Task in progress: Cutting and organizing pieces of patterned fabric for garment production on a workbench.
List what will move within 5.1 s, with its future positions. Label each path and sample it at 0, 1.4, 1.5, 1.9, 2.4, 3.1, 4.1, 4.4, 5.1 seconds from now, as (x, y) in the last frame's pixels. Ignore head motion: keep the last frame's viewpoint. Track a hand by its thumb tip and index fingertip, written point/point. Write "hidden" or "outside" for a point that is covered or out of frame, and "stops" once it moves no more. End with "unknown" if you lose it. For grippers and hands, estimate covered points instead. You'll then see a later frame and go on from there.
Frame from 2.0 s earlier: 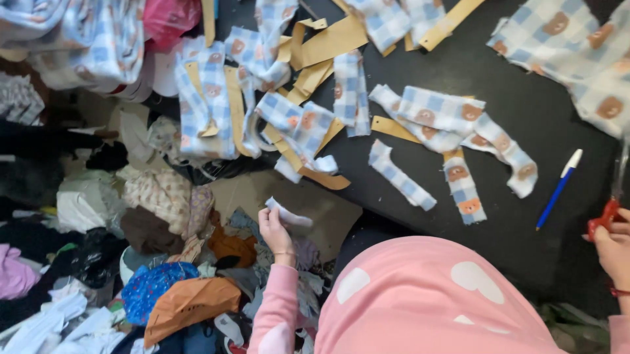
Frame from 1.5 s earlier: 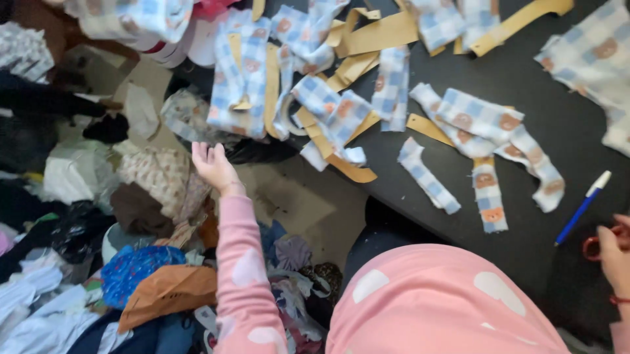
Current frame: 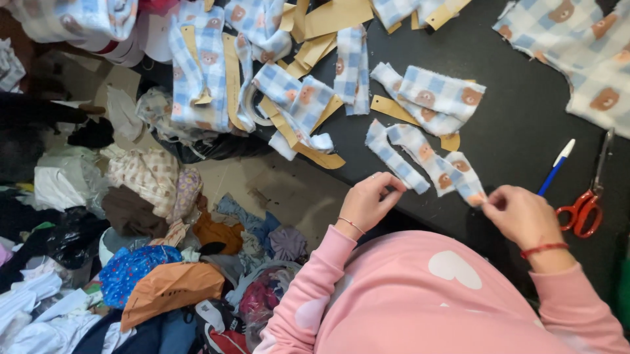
curved bear-print fabric strip: (445, 169) hidden hidden hidden hidden (424, 163) (424, 163) (427, 164) (398, 142)
folded bear-print fabric panel: (200, 77) (211, 87) (212, 86) (209, 71) (179, 69) (258, 160) (530, 251) (515, 239) (515, 239)
curved cardboard template with fabric strip: (197, 64) (187, 48) (194, 37) outside outside (218, 43) stops
left hand: (398, 194)/(398, 190) (196, 111)/(205, 115) (196, 112)/(207, 115) (196, 106)/(206, 112) (161, 91)/(168, 79) (186, 144)/(215, 129) (477, 256)/(475, 253) (411, 193)/(405, 190) (360, 192)/(355, 188)
right hand: (484, 204)/(494, 204) (192, 74)/(179, 62) (189, 42)/(183, 32) outside outside (308, 97)/(285, 96) (577, 292)/(584, 294) (457, 200)/(462, 197) (393, 150)/(399, 137)

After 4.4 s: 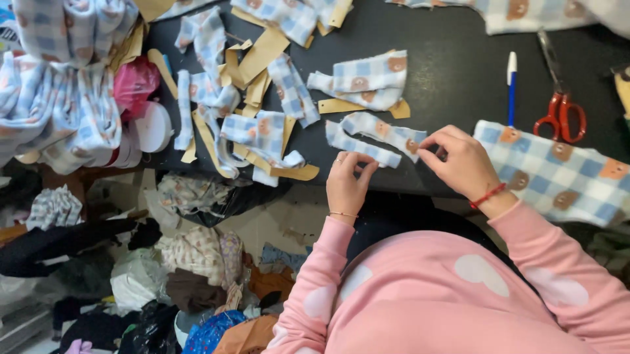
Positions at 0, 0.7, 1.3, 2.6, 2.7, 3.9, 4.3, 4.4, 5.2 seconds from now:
curved bear-print fabric strip: (386, 133) (358, 126) (391, 123) (424, 122) (419, 139) (408, 83) hidden hidden hidden
wide bear-print fabric piece: (370, 78) (370, 78) (370, 78) (386, 68) (393, 88) (389, 108) outside outside (579, 183)
folded bear-print fabric panel: (556, 175) (556, 175) (556, 175) (556, 175) (556, 175) (556, 175) (544, 168) (535, 169) (439, 149)
left hand: (377, 163)/(370, 163) (332, 182)/(326, 180) (296, 114)/(290, 103) (363, 46)/(364, 61) (374, 63)/(372, 74) (367, 99)/(363, 95) (544, 212)/(569, 198) (554, 205)/(602, 188) (372, 148)/(379, 126)
right hand: (423, 152)/(428, 146) (355, 135)/(354, 121) (387, 125)/(392, 113) (425, 125)/(431, 114) (416, 135)/(419, 123) (407, 91)/(418, 76) outside unknown

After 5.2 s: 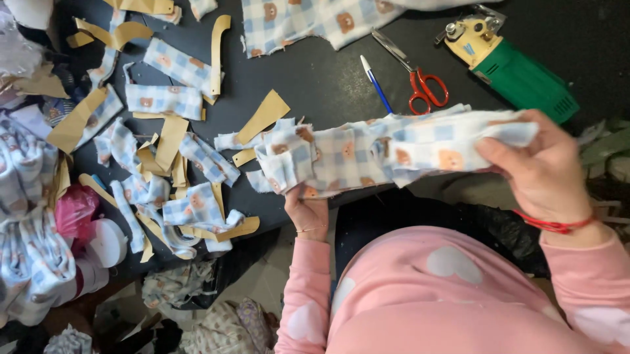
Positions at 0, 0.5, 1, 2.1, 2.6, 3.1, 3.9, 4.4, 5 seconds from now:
wide bear-print fabric piece: (458, 143) (431, 148) (430, 144) hidden hidden hidden hidden hidden hidden
folded bear-print fabric panel: (349, 157) (354, 156) (377, 151) outside hidden hidden hidden hidden hidden
bunched bear-print fabric bundle: (22, 167) (22, 167) (22, 167) (22, 167) (22, 167) (22, 167) outside outside outside
left hand: (291, 182)/(291, 159) (264, 182)/(281, 156) (345, 183)/(340, 160) (382, 204)/(382, 191) (241, 226)/(237, 212) (10, 242)/outside outside outside outside
right hand: (488, 142)/(499, 131) (463, 147)/(477, 132) (459, 144)/(458, 130) (627, 124)/outside unknown

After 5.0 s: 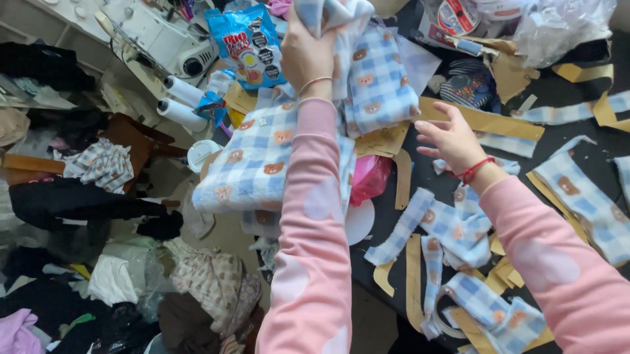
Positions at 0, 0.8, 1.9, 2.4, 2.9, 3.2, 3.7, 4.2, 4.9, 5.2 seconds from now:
bunched bear-print fabric bundle: (335, 20) (342, 29) (357, 90) stops
long bear-print fabric panel: (379, 87) (376, 97) (554, 303) outside outside outside outside outside stops
left hand: (338, 26)/(298, 3) (326, 26)/(294, 15) (471, 278)/(494, 271) outside outside outside outside outside outside outside
right hand: (420, 124)/(432, 105) (408, 114)/(423, 102) outside outside outside outside outside outside outside outside

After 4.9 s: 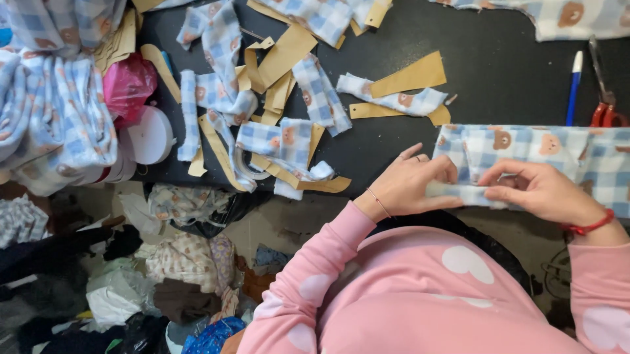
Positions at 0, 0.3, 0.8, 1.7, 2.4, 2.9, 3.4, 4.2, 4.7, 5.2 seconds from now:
narrow checked fabric strip: (469, 195) (501, 170) (490, 170) (490, 170) (490, 170) (490, 170) (490, 170) (490, 170) hidden hidden
long bear-print fabric panel: (551, 162) (551, 162) (551, 162) (551, 162) (551, 162) (551, 162) (551, 162) (551, 162) (551, 162) (578, 189)
small rectangular bear-print fabric piece: outside outside outside outside outside outside outside outside (543, 149) outside
left hand: (453, 203)/(443, 180) (466, 174)/(466, 153) (381, 192)/(379, 187) (291, 178)/(290, 180) (234, 143)/(184, 130) (245, 129)/(248, 134) (259, 124)/(259, 128) (283, 135)/(288, 129) (477, 169)/(478, 154) (430, 181)/(418, 161)
right hand: (487, 196)/(481, 192) (541, 170)/(545, 156) (483, 133)/(489, 128) (336, 118)/(338, 112) (355, 88)/(363, 33) (368, 86)/(370, 78) (379, 78)/(381, 71) outside (571, 162)/(560, 156) outside

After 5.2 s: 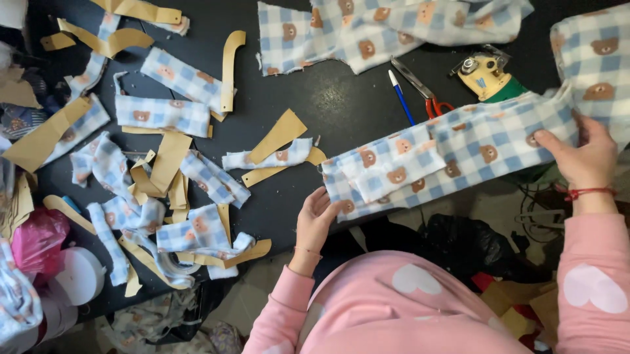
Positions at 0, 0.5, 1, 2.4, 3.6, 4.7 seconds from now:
long bear-print fabric panel: (453, 157) (397, 159) (389, 159) hidden hidden hidden
left hand: (336, 200)/(324, 185) (340, 176)/(339, 177) (358, 161)/(351, 148) (63, 252)/(56, 245) outside outside
right hand: (543, 133)/(577, 117) (402, 194)/(422, 178) (437, 160)/(436, 153) unknown

